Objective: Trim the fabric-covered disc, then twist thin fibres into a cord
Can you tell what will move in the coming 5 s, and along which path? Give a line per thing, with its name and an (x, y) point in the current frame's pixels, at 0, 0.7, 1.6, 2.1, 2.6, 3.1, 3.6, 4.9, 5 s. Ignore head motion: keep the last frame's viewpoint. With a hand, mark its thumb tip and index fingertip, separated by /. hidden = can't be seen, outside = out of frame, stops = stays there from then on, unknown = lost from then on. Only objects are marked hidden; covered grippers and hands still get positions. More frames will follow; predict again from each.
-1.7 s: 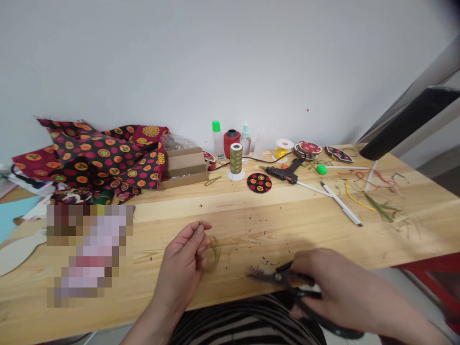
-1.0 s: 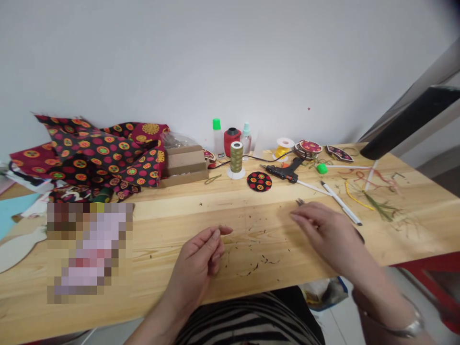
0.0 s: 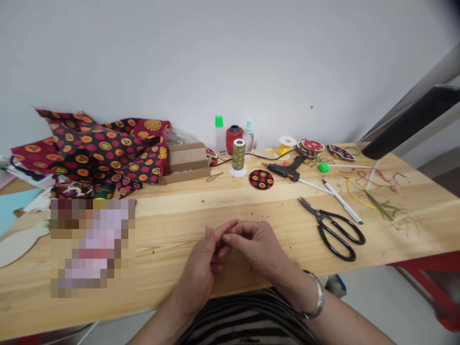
bundle of olive-green threads: hidden (229, 238) (222, 236) (218, 240) (223, 236) (222, 234) (220, 238) (222, 232) (222, 233)
left hand: (210, 225)/(236, 225) (231, 233)/(236, 225) (227, 231)/(228, 238) (220, 227)/(222, 231) (227, 228)/(229, 234) (227, 228)/(231, 227) (222, 225)/(228, 228) (225, 227)/(229, 233) (225, 227)/(228, 233)
right hand: (225, 236)/(224, 245) (232, 233)/(232, 240) (244, 221)/(240, 222) (242, 235)/(243, 242) (234, 233)/(236, 241) (230, 243)/(230, 251) (241, 235)/(240, 243) (227, 244)/(224, 250) (227, 244)/(224, 250)

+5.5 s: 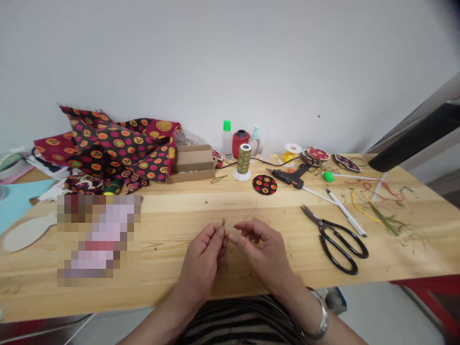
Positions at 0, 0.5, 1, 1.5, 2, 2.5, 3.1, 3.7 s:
bundle of olive-green threads: (224, 233) (232, 237) (234, 239) (234, 236) (236, 238) (235, 235) (238, 240) (239, 239)
left hand: (226, 229)/(227, 240) (234, 236)/(237, 243) (236, 238)/(237, 250) (236, 238)/(238, 247) (237, 239)/(240, 249) (238, 239)/(240, 245) (241, 242)/(242, 254) (243, 242)/(244, 242)
right hand: (232, 236)/(234, 230) (236, 233)/(232, 233) (246, 221)/(247, 232) (236, 235)/(237, 235) (238, 232)/(240, 239) (242, 223)/(236, 230) (239, 239)/(239, 239) (240, 233)/(245, 237)

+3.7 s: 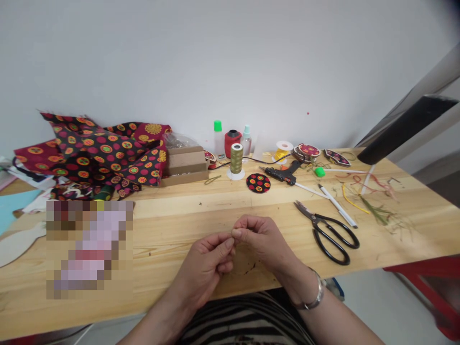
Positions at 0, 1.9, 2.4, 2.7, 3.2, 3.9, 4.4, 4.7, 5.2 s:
bundle of olive-green threads: (233, 239) hidden hidden hidden (206, 241) (225, 240) (229, 239) (226, 224) (223, 218)
right hand: (233, 233)/(238, 236) (242, 140)/(239, 146) (255, 21)/(250, 33) unknown

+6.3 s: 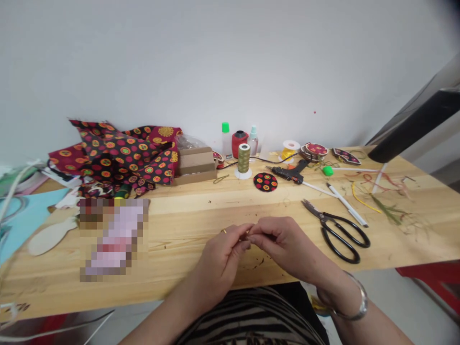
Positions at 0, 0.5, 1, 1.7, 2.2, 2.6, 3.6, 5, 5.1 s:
black-handled scissors: (335, 228) (335, 228) (335, 228) (335, 228) (335, 228) (332, 226) hidden (274, 256) (274, 257)
bundle of olive-green threads: (248, 236) (249, 242) (251, 240) (225, 251) (224, 250) (223, 248) (220, 249) (227, 252) (225, 251)
left hand: (244, 244)/(257, 226) (248, 249)/(263, 240) (247, 244)/(256, 249) (236, 228)/(237, 227) (230, 223)/(232, 224) (229, 219)/(231, 221) (227, 221)/(229, 224) (235, 227)/(237, 229) (229, 224)/(231, 225)
right hand: (251, 236)/(249, 249) (253, 241)/(251, 256) (260, 233)/(260, 244) (270, 221)/(268, 227) (306, 210)/(301, 203) (347, 243)/(342, 226) unknown

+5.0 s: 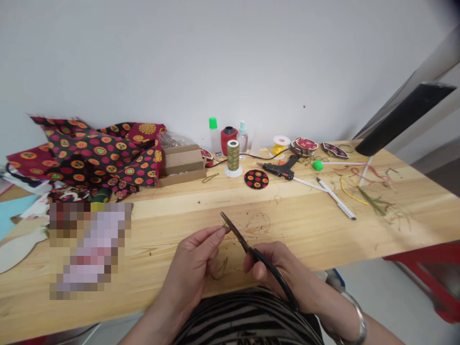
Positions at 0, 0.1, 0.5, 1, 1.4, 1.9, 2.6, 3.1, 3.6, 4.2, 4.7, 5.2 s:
black-handled scissors: (262, 262) (262, 262) (308, 247) (303, 249) (272, 306) (327, 220) (331, 217) stops
bundle of olive-green threads: (216, 257) (214, 256) (206, 253) (216, 253) (215, 253) (213, 253) (214, 255) (225, 250) (217, 251) (243, 248) stops
left hand: (223, 229)/(227, 231) (217, 227)/(220, 227) (209, 223)/(212, 221) (219, 226)/(220, 224) (215, 225)/(218, 225) (213, 225)/(216, 225) (215, 228)/(218, 228) (229, 233)/(235, 235) (219, 228)/(224, 228) (237, 259)/(254, 253) (240, 261)/(268, 253) (238, 260)/(262, 255)
right hand: (251, 266)/(255, 281) (249, 283)/(257, 287) (302, 250)/(306, 250) (295, 268)/(303, 263) outside/(264, 323) (322, 224)/(324, 218) (253, 225)/(251, 225) (253, 223)/(249, 230) (259, 245)/(258, 256) (241, 237)/(241, 243) (238, 238)/(241, 245) (245, 225)/(240, 231)

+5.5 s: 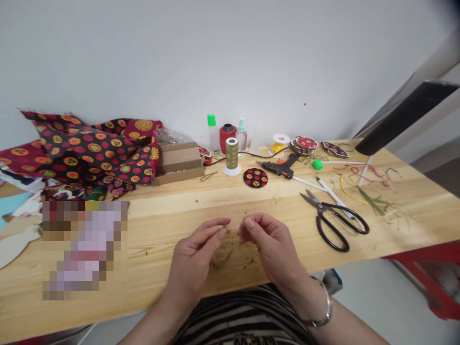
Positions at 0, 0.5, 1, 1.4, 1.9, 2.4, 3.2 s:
bundle of olive-green threads: (224, 248) (224, 235) (224, 237) stops
right hand: (246, 221)/(244, 228) (235, 237)/(231, 241) (231, 242)/(227, 244) (231, 242)/(227, 246) (231, 244)/(226, 248) stops

